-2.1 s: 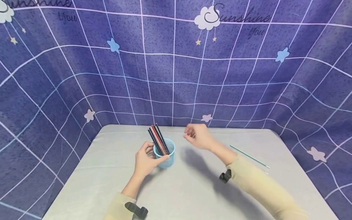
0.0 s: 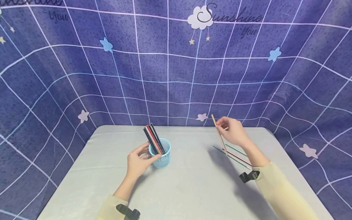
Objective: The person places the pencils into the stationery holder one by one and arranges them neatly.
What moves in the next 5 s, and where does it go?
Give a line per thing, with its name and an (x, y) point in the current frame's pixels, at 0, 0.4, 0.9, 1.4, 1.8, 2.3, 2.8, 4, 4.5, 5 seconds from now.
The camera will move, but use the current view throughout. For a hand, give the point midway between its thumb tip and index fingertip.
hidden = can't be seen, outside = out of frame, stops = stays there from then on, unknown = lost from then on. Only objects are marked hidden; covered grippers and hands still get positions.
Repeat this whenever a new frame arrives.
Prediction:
yellow pencil: (220, 135) (203, 118) (184, 123) (175, 128) (168, 135) (163, 137) (161, 137) (158, 138) stops
right hand: (213, 126) (202, 115) (184, 118) (174, 123) (166, 129) (159, 132) (156, 132) (196, 124) (215, 138) (222, 152)

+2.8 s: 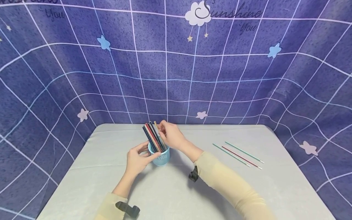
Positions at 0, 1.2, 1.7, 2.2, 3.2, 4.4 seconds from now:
teal pencil: (231, 155) (231, 155) (231, 155) (229, 156) (223, 146) (168, 122)
right hand: (155, 130) (195, 122) (214, 136) (221, 150) (217, 140) (167, 119)

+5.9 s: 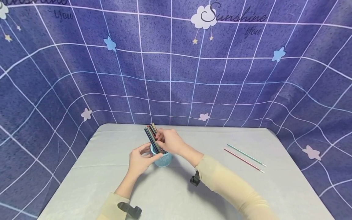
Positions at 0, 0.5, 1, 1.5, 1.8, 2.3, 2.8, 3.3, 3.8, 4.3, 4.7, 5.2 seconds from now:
red pencil: (244, 161) (244, 161) (244, 161) (244, 161) (244, 161) (244, 161) (241, 160) (220, 136) (193, 122) (170, 128) (164, 140) (159, 140)
right hand: (153, 140) (168, 130) (195, 130) (214, 136) (225, 140) (234, 153) (233, 158) (215, 136) (189, 124) (167, 129) (161, 141) (157, 142)

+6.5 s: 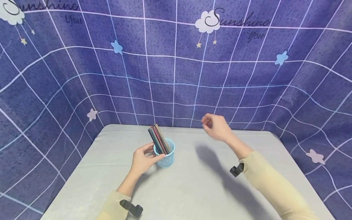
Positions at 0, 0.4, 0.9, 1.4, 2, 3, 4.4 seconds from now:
teal pencil with white eraser: (244, 157) (244, 157) (244, 157) (244, 157) (246, 158) (212, 128) (165, 138)
right hand: (199, 124) (220, 131) (235, 142) (239, 149) (239, 155) (211, 126) (162, 137)

